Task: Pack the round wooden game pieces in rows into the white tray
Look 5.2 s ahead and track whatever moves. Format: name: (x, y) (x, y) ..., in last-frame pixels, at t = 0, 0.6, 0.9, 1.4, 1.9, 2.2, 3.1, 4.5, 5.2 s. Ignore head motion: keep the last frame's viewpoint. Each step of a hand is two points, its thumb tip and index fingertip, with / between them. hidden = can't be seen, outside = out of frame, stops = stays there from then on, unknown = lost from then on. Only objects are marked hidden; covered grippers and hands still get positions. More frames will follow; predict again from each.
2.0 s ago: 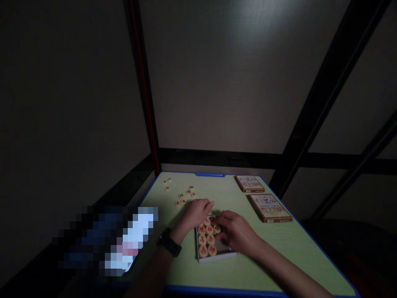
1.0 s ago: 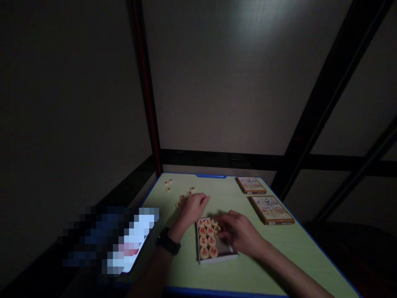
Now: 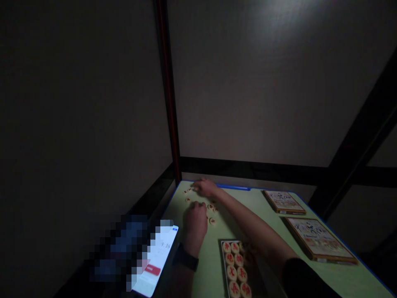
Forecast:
left hand: (201, 210)/(203, 209) (194, 203)/(194, 201) (197, 209)/(200, 204) (198, 211)/(205, 206) (199, 211)/(204, 208) (199, 208)/(202, 207) (199, 207)/(203, 202) (237, 218)/(235, 212) (239, 220)/(236, 214)
right hand: (195, 191)/(192, 189) (199, 198)/(196, 201) (207, 205)/(202, 208) (230, 211)/(218, 210) (224, 209)/(216, 208) (212, 215)/(209, 215) (211, 215)/(209, 212) (261, 271)/(255, 264) (260, 264)/(249, 254)

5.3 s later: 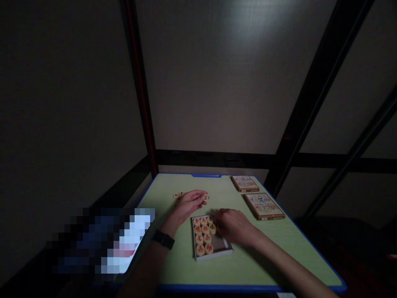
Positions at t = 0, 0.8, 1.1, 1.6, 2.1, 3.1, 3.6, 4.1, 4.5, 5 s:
round wooden piece with black character: (205, 198) (206, 198) (206, 198) (207, 199) (212, 207) (220, 225) stops
round wooden piece with black character: hidden hidden hidden hidden hidden hidden hidden hidden (179, 190) (196, 186)
left hand: (207, 198)/(206, 195) (208, 199)/(207, 196) (209, 199)/(208, 196) (208, 196)/(208, 198) (211, 208)/(211, 203) (193, 191)/(193, 191) (171, 196)/(176, 192) (171, 198)/(178, 195) (171, 197)/(176, 198) (193, 184)/(195, 187)
right hand: (223, 229)/(216, 226) (221, 231)/(219, 226) (222, 229)/(218, 226) (222, 228)/(220, 226) (215, 212)/(209, 206) (224, 225)/(216, 223) (195, 196)/(191, 194) (186, 193)/(184, 192) (182, 196)/(180, 196) (193, 190)/(190, 185)

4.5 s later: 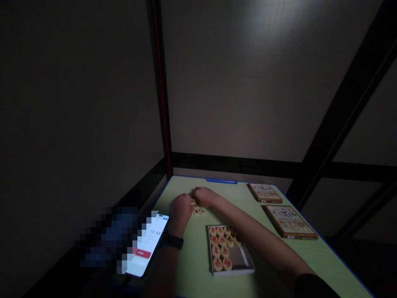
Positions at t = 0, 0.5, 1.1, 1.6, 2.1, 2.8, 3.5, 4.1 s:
round wooden piece with black character: hidden (208, 195) (217, 207) (218, 207) (221, 212) hidden hidden hidden
round wooden piece with black character: (194, 195) (211, 192) (223, 204) (223, 205) (224, 212) (224, 211) stops
left hand: (186, 201)/(190, 202) (209, 190)/(210, 193) (219, 196)/(217, 208) (221, 198)/(218, 208) (226, 203)/(222, 214) (227, 211)/(223, 215) (224, 211)/(221, 214) (222, 206)/(222, 212)
right hand: (196, 201)/(194, 201) (209, 196)/(205, 190) (224, 208)/(221, 203) (225, 209)/(220, 202) (219, 219)/(223, 210) (220, 219)/(224, 210) (225, 216)/(222, 208) (227, 216)/(222, 208)

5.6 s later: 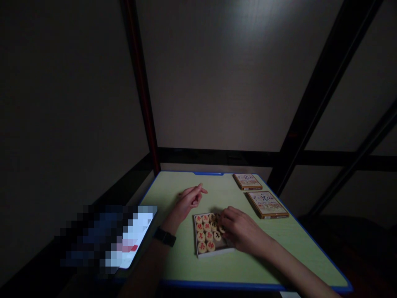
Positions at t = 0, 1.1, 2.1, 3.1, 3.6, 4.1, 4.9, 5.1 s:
left hand: (203, 185)/(207, 193) (203, 187)/(206, 194) (178, 198)/(186, 194) (179, 198)/(185, 195) (174, 199)/(184, 191) unknown
right hand: (226, 234)/(222, 230) (223, 238)/(212, 229) (197, 196)/(189, 195) (199, 199)/(192, 199) (199, 199)/(190, 200) (198, 198)/(190, 199) (201, 199)/(193, 201) (201, 200)/(194, 201)

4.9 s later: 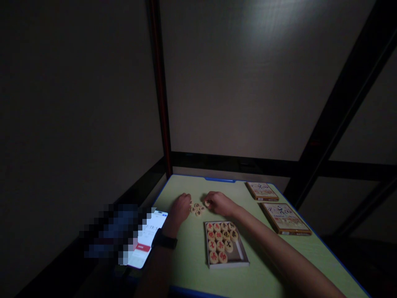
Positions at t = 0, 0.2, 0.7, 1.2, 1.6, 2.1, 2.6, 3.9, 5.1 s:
round wooden piece with black character: (207, 203) (208, 203) (208, 204) (208, 206) (203, 205) (203, 203) (217, 204) (219, 207) (228, 200)
round wooden piece with black character: hidden hidden hidden (192, 205) (192, 206) (192, 208) (197, 204) (191, 206) (222, 198)
left hand: (187, 205)/(191, 204) (188, 205)/(191, 205) (188, 205)/(191, 204) (191, 208)/(195, 207) (191, 210)/(195, 208) (191, 212)/(193, 210) (197, 209)/(198, 206) (188, 210)/(193, 206) (222, 196)/(219, 195)
right hand: (212, 206)/(204, 207) (212, 206)/(205, 207) (211, 208)/(206, 209) (208, 211)/(207, 211) (206, 212)/(200, 206) (205, 206)/(198, 204) (220, 208)/(212, 205) (217, 211)/(213, 207) (220, 201)/(219, 197)

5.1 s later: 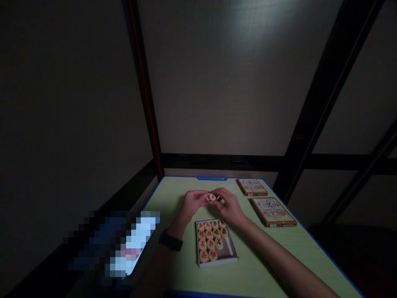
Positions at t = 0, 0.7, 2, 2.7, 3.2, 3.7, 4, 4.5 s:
round wooden piece with black character: (212, 197) (210, 202) (226, 240) stops
left hand: (211, 195)/(209, 194) (213, 203)/(211, 199) (210, 201)/(208, 200) (207, 199)/(207, 198) (184, 196)/(184, 201) (184, 212)/(187, 210) (181, 218)/(189, 211) (188, 207)/(187, 206)
right hand: (210, 200)/(208, 196) (208, 205)/(204, 200) (229, 246)/(224, 242) (230, 252)/(224, 240) (230, 252)/(224, 238) (221, 225)/(217, 219) (207, 208)/(198, 203) (202, 204)/(199, 204)

